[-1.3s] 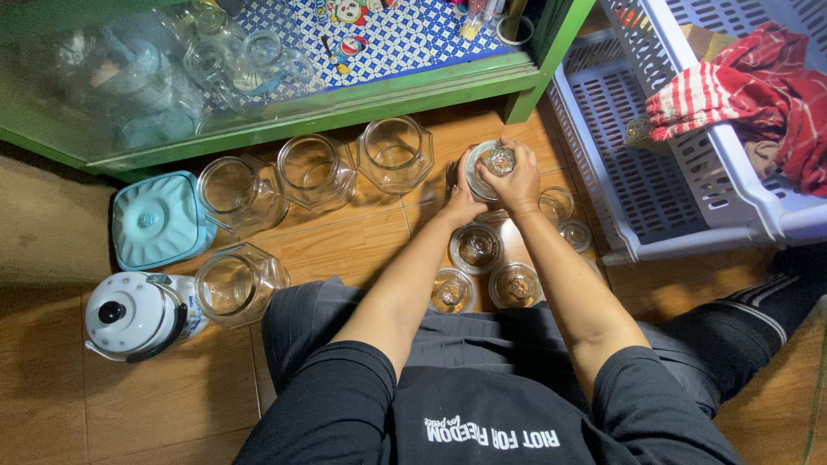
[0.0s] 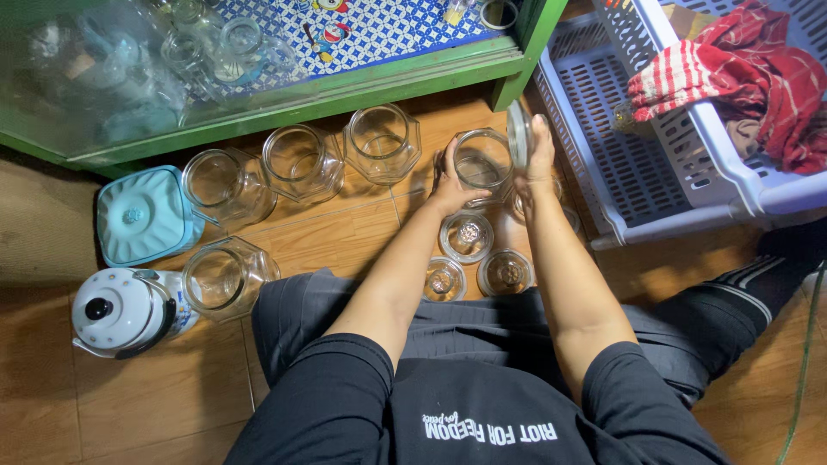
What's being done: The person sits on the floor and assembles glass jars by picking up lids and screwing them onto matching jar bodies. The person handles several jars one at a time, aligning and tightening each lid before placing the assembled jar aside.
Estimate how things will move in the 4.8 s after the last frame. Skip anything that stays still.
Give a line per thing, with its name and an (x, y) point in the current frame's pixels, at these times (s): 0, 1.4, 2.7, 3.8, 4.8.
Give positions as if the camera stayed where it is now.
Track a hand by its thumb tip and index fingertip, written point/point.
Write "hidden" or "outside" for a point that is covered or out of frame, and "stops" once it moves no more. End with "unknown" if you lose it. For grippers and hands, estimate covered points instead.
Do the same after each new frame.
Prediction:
large faceted glass jar: (478, 165) (483, 166) (468, 149) (450, 134) (450, 134)
large glass lid with knob: (518, 136) (394, 246) (391, 259) (386, 265) (366, 275)
left hand: (489, 197)/(452, 137) (385, 225)/(381, 235) (397, 196)/(378, 154) (403, 259)/(398, 218) (386, 268)/(377, 241)
right hand: (540, 119)/(528, 116) (393, 258)/(399, 230) (475, 180)/(474, 158) (465, 211)/(471, 186) (410, 189)/(406, 163)

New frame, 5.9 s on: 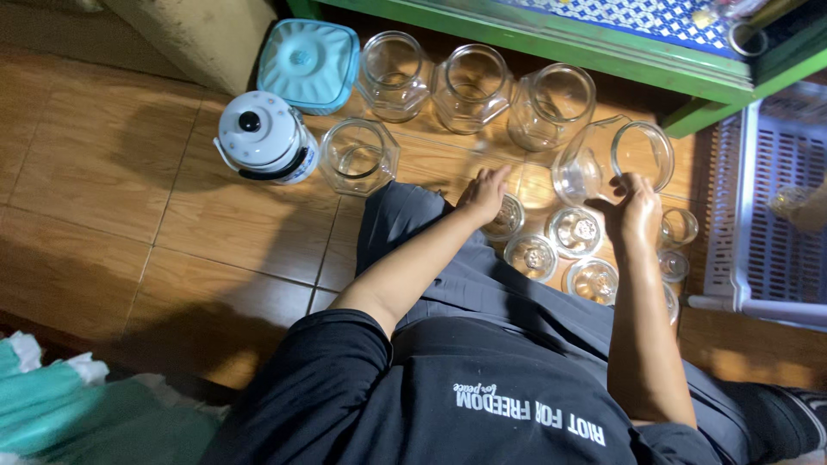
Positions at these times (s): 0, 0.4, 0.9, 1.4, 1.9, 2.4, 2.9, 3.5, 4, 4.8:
large faceted glass jar: (612, 161) (487, 152) (456, 156) (447, 155) (448, 152) (452, 157) stops
large glass lid with knob: (575, 231) (575, 231) (575, 231) (575, 231) (575, 231) (575, 231) (575, 231) (575, 231) (575, 231) (618, 193)
left hand: (505, 184)/(508, 164) (446, 130)/(448, 126) (446, 163)/(426, 137) (441, 167)/(422, 131) (433, 166)/(424, 129) (434, 160)/(431, 124) (428, 161)/(438, 128) (431, 162)/(436, 131) (439, 161)/(444, 130) (504, 221)/(525, 204)
right hand: (587, 205)/(614, 187) (478, 203)/(490, 178) (448, 201)/(454, 175) (452, 195)/(446, 175) (461, 149)/(476, 121) (485, 118)/(498, 94) (476, 105)/(483, 87) (546, 118)/(552, 114) (588, 136)/(605, 113) (617, 209)/(624, 179)

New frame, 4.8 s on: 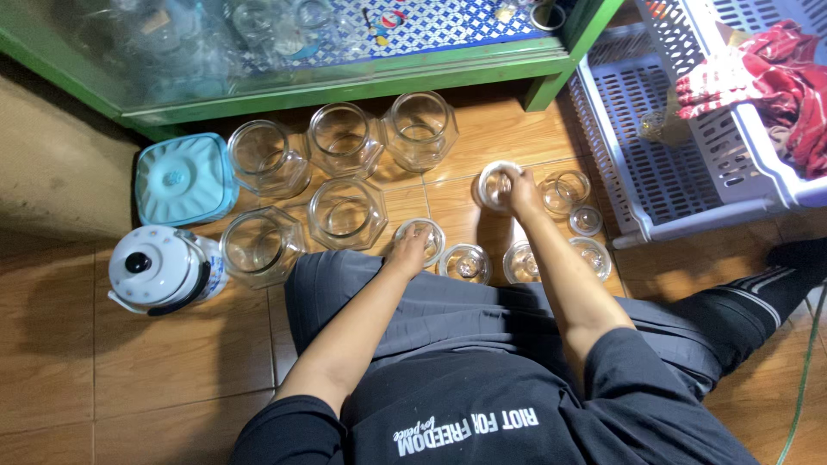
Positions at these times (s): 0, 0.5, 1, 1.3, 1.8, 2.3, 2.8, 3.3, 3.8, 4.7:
large glass lid with knob: (419, 242) (416, 240) (417, 240) (418, 242) (459, 200) (488, 159) (486, 146) stops
large glass lid with knob: (500, 185) (531, 135) stops
small glass jar: (565, 192) (565, 192) (565, 192) (565, 192) (565, 192) (565, 192) (565, 192) (560, 193) (493, 203) (407, 199)
left hand: (417, 246)/(430, 224) (413, 248)/(428, 226) (418, 242)/(429, 221) (420, 242)/(404, 203) (428, 244)/(431, 215) (421, 263)/(436, 242) (421, 263)/(434, 242) (466, 281)/(480, 260) (470, 275)/(480, 267) (468, 271)/(480, 261)
right hand: (504, 199)/(499, 172) (532, 147)/(531, 122) (459, 203)/(451, 195) (416, 268)/(412, 229) (458, 209)/(468, 184) (487, 169)/(492, 142) (511, 181)/(510, 166) (553, 224)/(562, 204) (501, 208)/(498, 200) (463, 217)/(461, 195)

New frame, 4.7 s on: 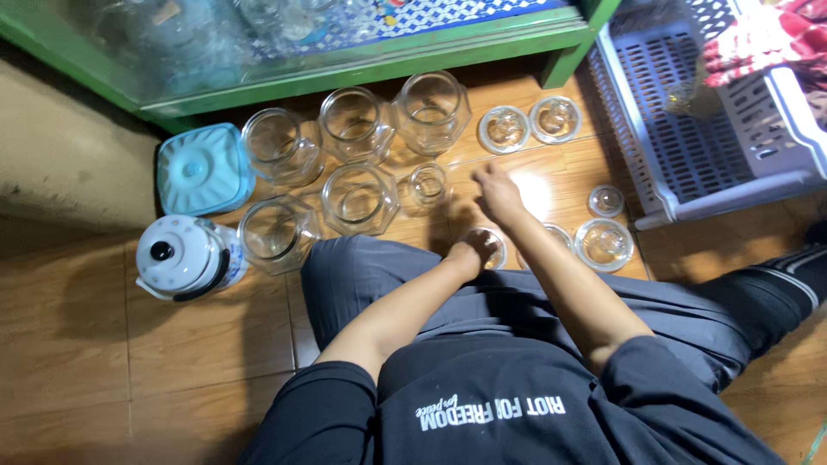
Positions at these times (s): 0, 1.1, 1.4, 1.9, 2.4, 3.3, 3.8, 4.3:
large glass lid with knob: (483, 248) (509, 174) (512, 167) (511, 178) stops
large glass lid with knob: (548, 245) (564, 167) stops
large glass lid with knob: (603, 244) (603, 244) (603, 244) (603, 244) (577, 234) (550, 208) stops
small glass lid with knob: (605, 200) (605, 200) (605, 200) (600, 199) (606, 195) (596, 204) (501, 209) (485, 218)
left hand: (485, 256)/(497, 246) (514, 179)/(527, 156) (517, 177)/(532, 151) (519, 183)/(532, 157) (520, 263)/(528, 238) (523, 262)/(540, 229) (482, 233)/(487, 229) (459, 232)/(459, 220)
right hand: (480, 200)/(477, 179) (564, 177)/(565, 152) (566, 174)/(565, 152) (594, 202)/(601, 183) (571, 237)/(577, 211) (587, 212)/(591, 195) (493, 213)/(496, 199) (485, 216)/(486, 196)

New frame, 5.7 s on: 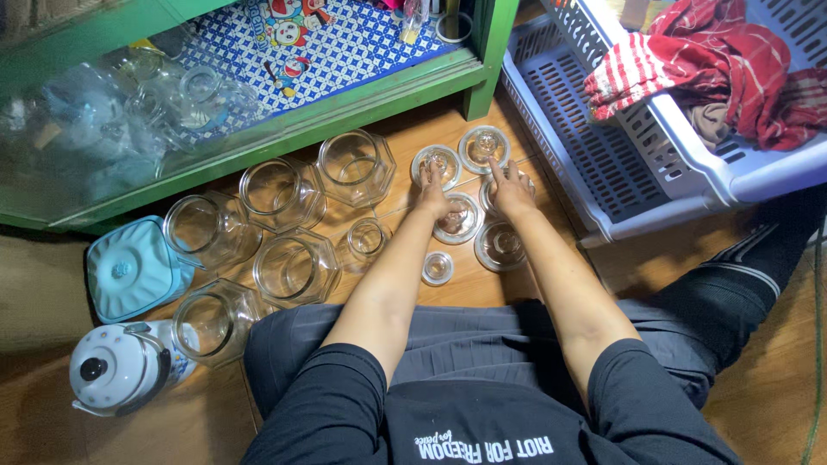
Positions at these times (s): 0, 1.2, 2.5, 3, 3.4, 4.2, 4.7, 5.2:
large glass lid with knob: (501, 244) (518, 244) (544, 236) (536, 232) (530, 236) stops
small glass jar: (363, 243) (363, 243) (363, 243) (363, 243) (363, 243) (366, 243) (440, 260) (441, 259)
small glass lid with knob: (437, 267) (445, 260) (498, 244) (492, 241) (492, 241) (492, 241) (492, 241) (485, 239)
left hand: (462, 210)/(429, 162) (455, 274)/(450, 248) (493, 255)/(498, 233) (417, 255)/(412, 240) (407, 269)/(399, 258) (371, 243)/(352, 244) (441, 267)/(422, 245) (435, 267)/(425, 243)
right hand: (494, 191)/(488, 160) (512, 254)/(509, 229) (539, 237)/(531, 221) (523, 221)/(536, 193) (418, 275)/(416, 255) (383, 261)/(377, 239) (450, 263)/(457, 256) (484, 253)/(476, 231)

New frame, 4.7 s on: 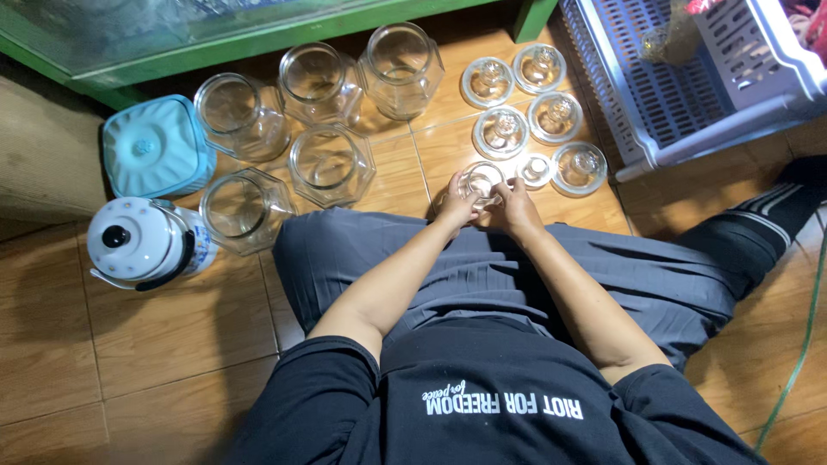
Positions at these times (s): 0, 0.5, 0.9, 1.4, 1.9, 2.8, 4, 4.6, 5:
small glass jar: (479, 186) (481, 185) (484, 188) (484, 191) (481, 192) (492, 189) (532, 193) (486, 182) (483, 179)
small glass lid with knob: (535, 169) (529, 169) (510, 161) (489, 179) (483, 181) (496, 179) (540, 184) (514, 184) (507, 179)
left hand: (479, 193)/(460, 172) (475, 191)/(467, 168) (471, 190)/(469, 167) (471, 183)/(476, 167) (473, 183)/(472, 170) (480, 185)/(479, 166) (488, 198)/(485, 185) (469, 171)/(477, 163) (472, 169)/(473, 158)
right hand: (494, 187)/(499, 182) (526, 182)/(522, 159) (503, 176)/(503, 152) (490, 189)/(479, 166) (482, 194)/(471, 163) (483, 204)/(509, 156) (548, 206)/(538, 163) (497, 209)/(511, 160) (501, 204)/(505, 158)

